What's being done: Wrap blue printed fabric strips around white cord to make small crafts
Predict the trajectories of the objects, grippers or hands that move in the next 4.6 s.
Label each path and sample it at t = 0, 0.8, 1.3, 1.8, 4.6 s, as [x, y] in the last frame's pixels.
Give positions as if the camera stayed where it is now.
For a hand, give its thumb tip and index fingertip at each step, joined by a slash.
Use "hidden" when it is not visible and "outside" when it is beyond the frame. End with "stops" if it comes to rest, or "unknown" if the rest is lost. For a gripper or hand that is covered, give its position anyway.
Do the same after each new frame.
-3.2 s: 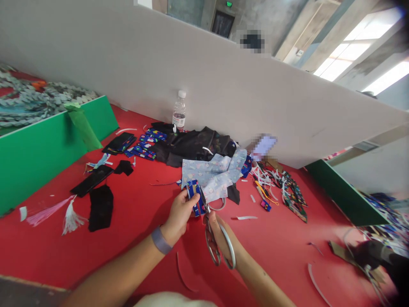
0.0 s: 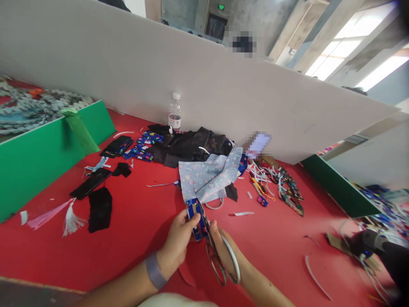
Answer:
metal scissors: [215, 245] [216, 244] [228, 228] hidden hidden
dark blue printed fabric strip: [196, 219] [196, 220] [195, 226] [193, 229] [192, 234]
left hand: [204, 213]/[200, 214] [204, 214]/[201, 214] [203, 219]/[198, 218] [200, 222]/[197, 220] [198, 229]/[198, 220]
right hand: [214, 219]/[201, 239] [211, 219]/[202, 239] [220, 215]/[224, 232] unknown

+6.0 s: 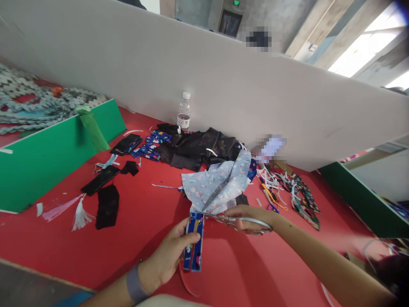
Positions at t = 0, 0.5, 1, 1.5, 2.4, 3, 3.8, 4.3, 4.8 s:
metal scissors: [235, 222] [232, 219] [232, 219] [231, 220] [227, 218] [228, 218] hidden hidden [234, 222]
dark blue printed fabric strip: [194, 242] [194, 243] [194, 243] [194, 244] [194, 245] [194, 246] [193, 249] stops
left hand: [201, 236]/[200, 228] [203, 237]/[202, 228] [202, 238]/[203, 227] [209, 235]/[210, 222] [205, 239]/[205, 226] [203, 240]/[205, 227] [203, 244]/[203, 233] [204, 246]/[204, 235] [204, 248]/[205, 235]
right hand: [234, 224]/[230, 229] [227, 221]/[223, 228] [228, 223]/[228, 229] [233, 228]/[229, 229] [225, 222]/[222, 227] [227, 237]/[225, 228] unknown

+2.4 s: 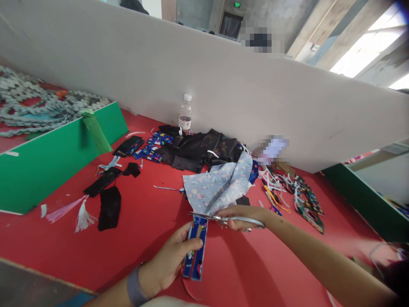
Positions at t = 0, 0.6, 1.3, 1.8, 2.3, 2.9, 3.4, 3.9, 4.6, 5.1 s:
metal scissors: [229, 220] [229, 221] hidden hidden [236, 225] [236, 226] [236, 227] [232, 227] [231, 227] [228, 227]
dark blue printed fabric strip: [196, 247] [195, 248] [194, 252] [195, 254] [195, 255] [196, 255] [196, 255] [195, 256] [195, 258] [195, 259]
left hand: [206, 242]/[207, 229] [205, 242]/[206, 230] [204, 247]/[205, 236] [206, 249]/[206, 238] [205, 251]/[206, 238] [205, 250]/[207, 238] [206, 251]/[206, 239] [206, 251]/[206, 238] [206, 254]/[207, 240] [205, 255]/[206, 242]
right hand: [227, 224]/[224, 229] [229, 240]/[226, 230] unknown

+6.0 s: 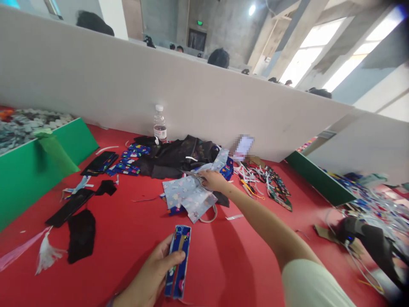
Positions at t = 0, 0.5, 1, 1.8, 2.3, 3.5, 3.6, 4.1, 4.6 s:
metal scissors: [199, 178] [196, 171] stops
dark blue printed fabric strip: [178, 262] [180, 235] [199, 228] [193, 237] [191, 247] [184, 220] [186, 215] [197, 178] [195, 181]
light blue floral fabric sheet: [192, 189] [186, 172] stops
coiled white cord: [208, 213] [208, 213] [208, 213] [208, 213] [208, 213] [205, 209] [203, 209] [209, 174] [214, 176]
left hand: [188, 252]/[187, 241] [188, 228]/[187, 220] [206, 225]/[206, 213] [200, 235]/[202, 228] [195, 245]/[199, 235] [188, 208]/[194, 207] [193, 205]/[197, 206] [208, 182]/[205, 178] [203, 183]/[201, 182]
right hand: [201, 180]/[200, 174] [195, 174]/[194, 171] [206, 211]/[204, 217] [203, 227]/[205, 230] [206, 240]/[205, 247] [211, 225]/[207, 222] [207, 221]/[205, 221] [212, 185]/[210, 184] [206, 189]/[204, 189]

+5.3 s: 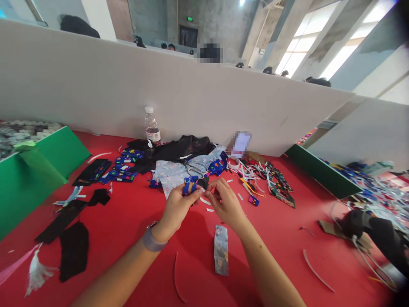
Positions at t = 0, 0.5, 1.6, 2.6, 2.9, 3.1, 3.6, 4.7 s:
dark blue printed fabric strip: [190, 185] [206, 201] [209, 200] [206, 208] [206, 208] [206, 209] [208, 210] [204, 220]
coiled white cord: [207, 197] [228, 205] [219, 211] [216, 209] [216, 209] [216, 209] [219, 212] [221, 217]
left hand: [203, 190]/[201, 190] [210, 196]/[213, 198] [213, 201]/[215, 210] [207, 197]/[210, 209] [207, 196]/[208, 210] [206, 196]/[208, 209] [208, 197]/[209, 210] [213, 204]/[201, 216]
right hand: [209, 193]/[209, 194] [228, 193]/[229, 197] [217, 199]/[218, 204] [217, 201]/[213, 201] [216, 200]/[213, 202] [216, 201]/[213, 202] [218, 201]/[215, 202] [216, 205]/[215, 207]

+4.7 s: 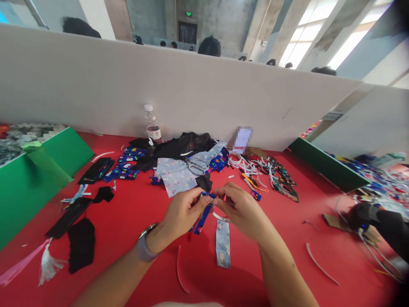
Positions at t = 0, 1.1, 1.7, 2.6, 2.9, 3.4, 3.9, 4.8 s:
dark blue printed fabric strip: [203, 213] [198, 217] [207, 220] [206, 208] [206, 208] [206, 208] [203, 201] [192, 188]
coiled white cord: [220, 211] [217, 210] [221, 200] [221, 190] [224, 188] [224, 187] [219, 182] [235, 173]
left hand: [212, 198]/[200, 210] [211, 201]/[208, 203] [214, 207]/[212, 206] [206, 202]/[208, 201] [207, 202]/[207, 202] [204, 201]/[207, 200] [201, 192]/[201, 192] [184, 172]/[184, 175]
right hand: [215, 199]/[214, 202] [218, 204]/[219, 208] [219, 200]/[217, 199] [217, 198]/[214, 197] [216, 199]/[214, 201] [216, 202]/[212, 207] [211, 199]/[207, 205] [228, 192]/[228, 196]

